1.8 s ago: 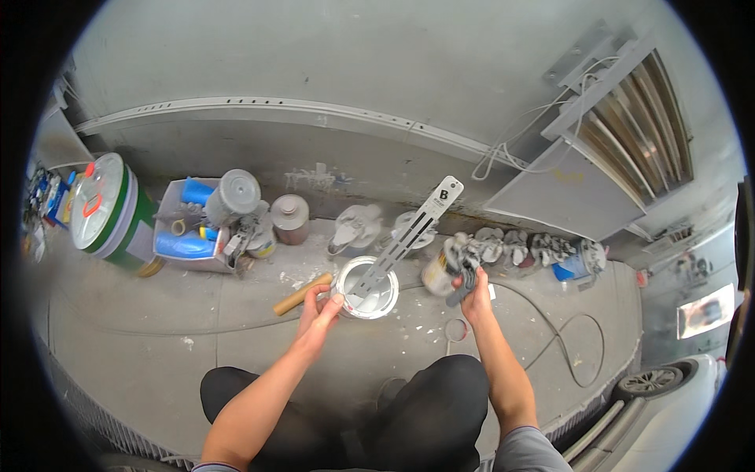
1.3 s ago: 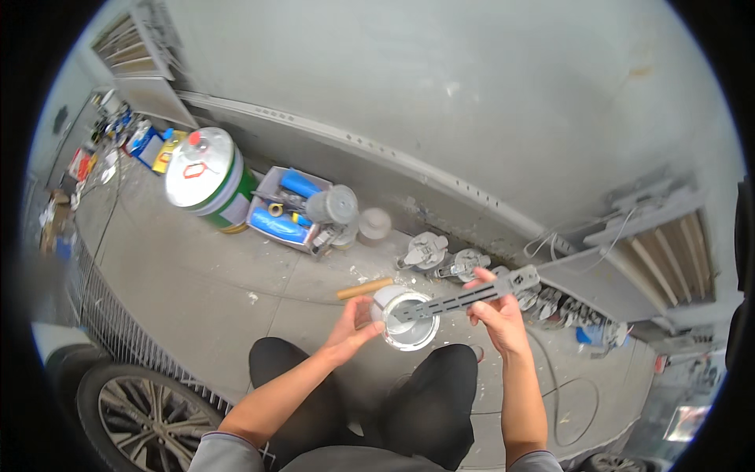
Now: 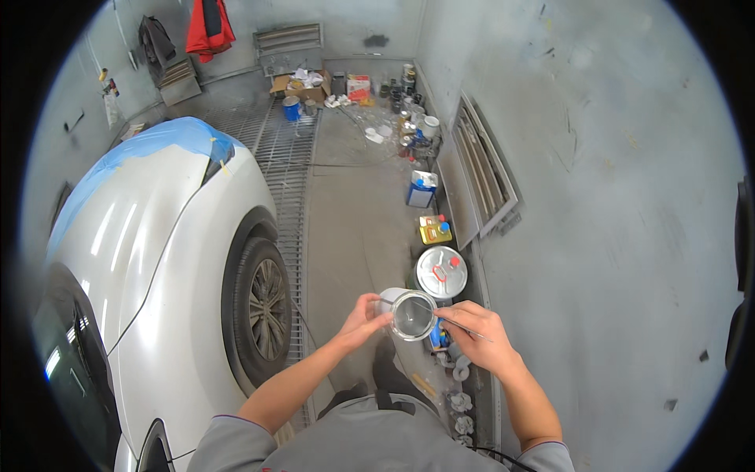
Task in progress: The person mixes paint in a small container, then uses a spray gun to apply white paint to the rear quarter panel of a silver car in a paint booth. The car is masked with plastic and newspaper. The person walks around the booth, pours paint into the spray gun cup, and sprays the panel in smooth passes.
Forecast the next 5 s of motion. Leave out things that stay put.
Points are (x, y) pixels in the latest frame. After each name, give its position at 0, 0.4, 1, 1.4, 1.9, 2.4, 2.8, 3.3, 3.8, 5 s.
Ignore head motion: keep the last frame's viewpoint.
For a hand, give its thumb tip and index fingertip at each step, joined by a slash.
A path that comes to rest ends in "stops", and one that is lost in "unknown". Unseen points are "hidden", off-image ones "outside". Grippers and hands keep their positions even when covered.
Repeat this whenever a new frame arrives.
open silver paint can: (409, 314) (387, 250) (356, 156) (348, 121) (336, 85) (325, 62) (327, 55) (339, 42) (359, 40) (367, 46)
slotted metal mixing stick: (454, 324) (427, 239) (376, 124) (360, 85) (349, 58) (333, 39) (337, 31) (349, 17) stops
left hand: (390, 315)/(379, 297) (369, 253)/(356, 247) (340, 156)/(334, 160) (334, 119)/(330, 123) (324, 84)/(320, 90) (315, 60)/(313, 67) (317, 53)/(316, 59) (329, 40)/(330, 45) (349, 35)/(352, 41) (363, 41)/(367, 47)
right hand: (447, 324)/(439, 310) (420, 244)/(409, 234) (372, 129)/(365, 122) (354, 89)/(349, 84) (341, 61)/(337, 59) (328, 41)/(326, 41) (332, 34)/(331, 33) (345, 19)/(343, 16) (356, 16)/(357, 11) (355, 17)/(359, 15)

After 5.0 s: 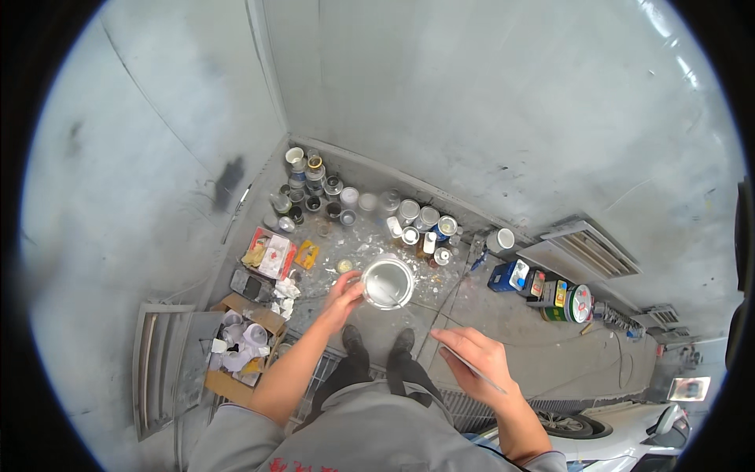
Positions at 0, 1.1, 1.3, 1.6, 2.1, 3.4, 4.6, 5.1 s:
open silver paint can: (387, 284) (370, 292) (335, 309) (289, 355) (292, 371) (355, 268) (463, 228) (507, 220)
slotted metal mixing stick: (472, 367) (454, 301) (402, 294) (302, 264) (257, 283) hidden hidden hidden
white paper cone strainer: (387, 262) (387, 262) (387, 262) (387, 262) (387, 262) (383, 262) (505, 235) (506, 236)
left hand: (359, 287)/(360, 275) (343, 297)/(345, 285) (311, 320)/(313, 309) (276, 371)/(276, 364) (284, 388)/(284, 382) (342, 270)/(344, 267) (455, 227)/(447, 219) (510, 223)/(494, 203)
right hand: (442, 351)/(436, 334) (481, 303)/(477, 291) (439, 286)/(432, 279) (313, 255)/(312, 250) (254, 278)/(254, 271) (390, 255)/(389, 256) (506, 251)/(508, 248) (463, 290)/(467, 281)

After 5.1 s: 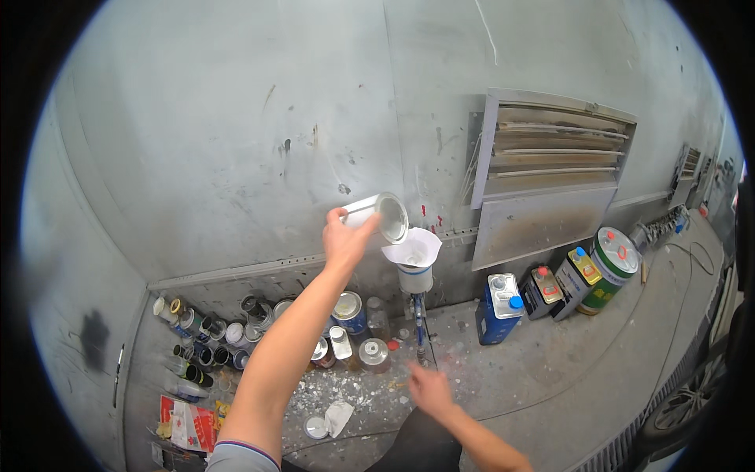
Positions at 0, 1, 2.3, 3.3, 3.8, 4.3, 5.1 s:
open silver paint can: (377, 218) (374, 214) (379, 206) (356, 206) (304, 306) (327, 308) (350, 306)
white paper cone strainer: (413, 248) (413, 248) (413, 248) (413, 248) (416, 248) (413, 235) (407, 217)
left hand: (378, 216)/(342, 211) (393, 226)/(355, 203) (399, 226)/(366, 195) (321, 200)/(334, 225) (278, 307)/(292, 321) (301, 311)/(308, 317) (325, 308)/(328, 313)
right hand: (411, 380)/(408, 363) (402, 410)/(402, 398) (400, 409)/(401, 397) (453, 289)/(451, 280) (443, 242)/(446, 243) (447, 229)/(446, 233) (445, 207)/(444, 211)

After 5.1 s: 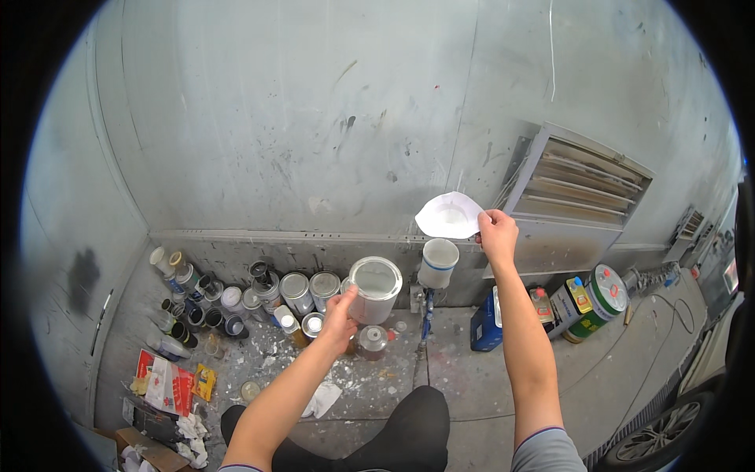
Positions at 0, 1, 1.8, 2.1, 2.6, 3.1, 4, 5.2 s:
open silver paint can: (373, 289) (392, 262) (331, 313) (288, 391) (274, 369) (274, 369) hidden hidden
white paper cone strainer: (449, 216) (453, 214) (331, 289) (281, 372) (261, 359) (261, 359) hidden hidden
blue spray gun with white cup: (433, 281) (433, 281) (433, 281) (437, 280) (429, 277) (425, 279) (308, 371) (302, 371)
round white spray cup lid: (303, 405) (303, 405) (303, 405) (303, 405) (303, 405) (300, 403) (244, 350) (284, 352)
grey air hose: (418, 366) (418, 366) (418, 366) (413, 375) (399, 382) (398, 380) hidden hidden
left hand: (352, 286)/(346, 292) (382, 255)/(363, 265) (304, 304)/(312, 301) (271, 383)/(270, 391) (256, 371)/(261, 376) (315, 418)/(311, 393) (225, 352)/(244, 345) (298, 376)/(298, 352)
right hand: (484, 214)/(480, 218) (487, 215)/(483, 218) (456, 325)/(465, 313) (433, 327)/(449, 314) (438, 303)/(442, 300) (437, 302)/(439, 302) (333, 398)/(331, 381) (314, 391)/(308, 367)

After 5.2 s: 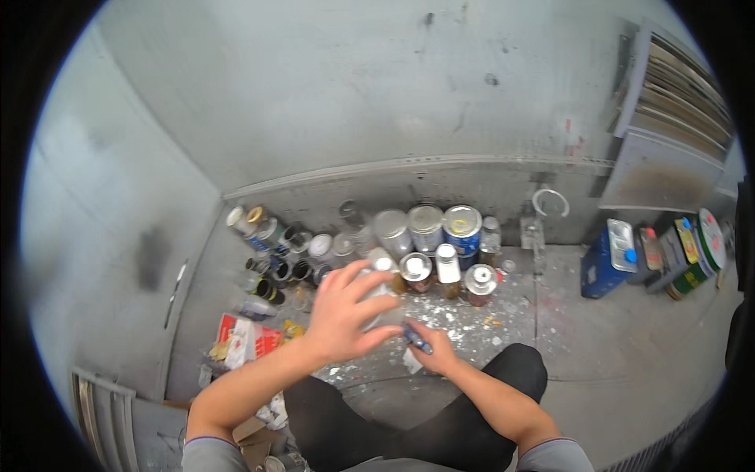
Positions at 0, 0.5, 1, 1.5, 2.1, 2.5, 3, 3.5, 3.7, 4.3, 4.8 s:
blue spray gun with white cup: (399, 324) (505, 349) hidden hidden hidden hidden hidden hidden hidden hidden hidden
right hand: (411, 346)/(406, 319) (493, 383)/(511, 321) unknown

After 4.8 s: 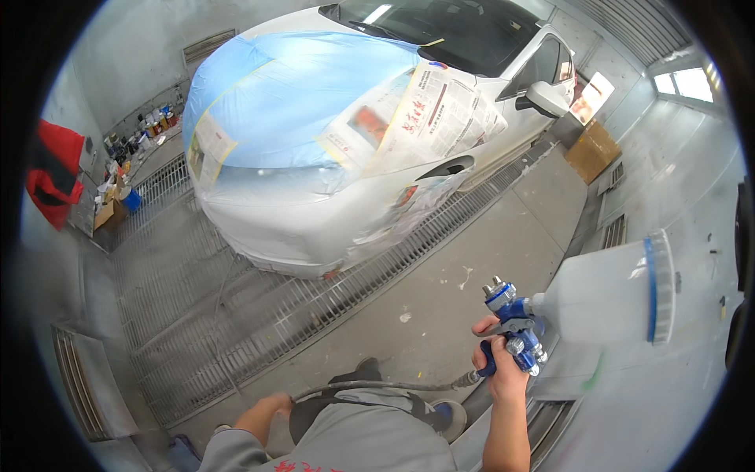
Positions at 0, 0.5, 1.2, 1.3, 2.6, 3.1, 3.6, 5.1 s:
blue spray gun with white cup: (550, 306) (471, 232) (401, 251) (399, 251) (388, 254) (390, 255) (393, 263) (376, 265)
round white spray cup lid: (661, 287) (500, 201) (409, 226) (407, 227) (393, 229) (397, 229) (406, 236) (372, 242)
grey air hose: (383, 385) (420, 322) (398, 318) (396, 319) (395, 314) (394, 318) (388, 321) (399, 330)
left hand: (293, 413)/(290, 410) (365, 361)/(360, 358) (360, 338)/(353, 340) (358, 336)/(351, 338) (363, 338)/(356, 337) (361, 341)/(355, 340) stops
right hand: (493, 334)/(484, 325) (464, 260)/(463, 260) (401, 270)/(403, 274) (398, 271)/(400, 275) (391, 272)/(390, 275) (392, 273)/(391, 275) (394, 280)/(391, 277) (383, 284)/(385, 286)

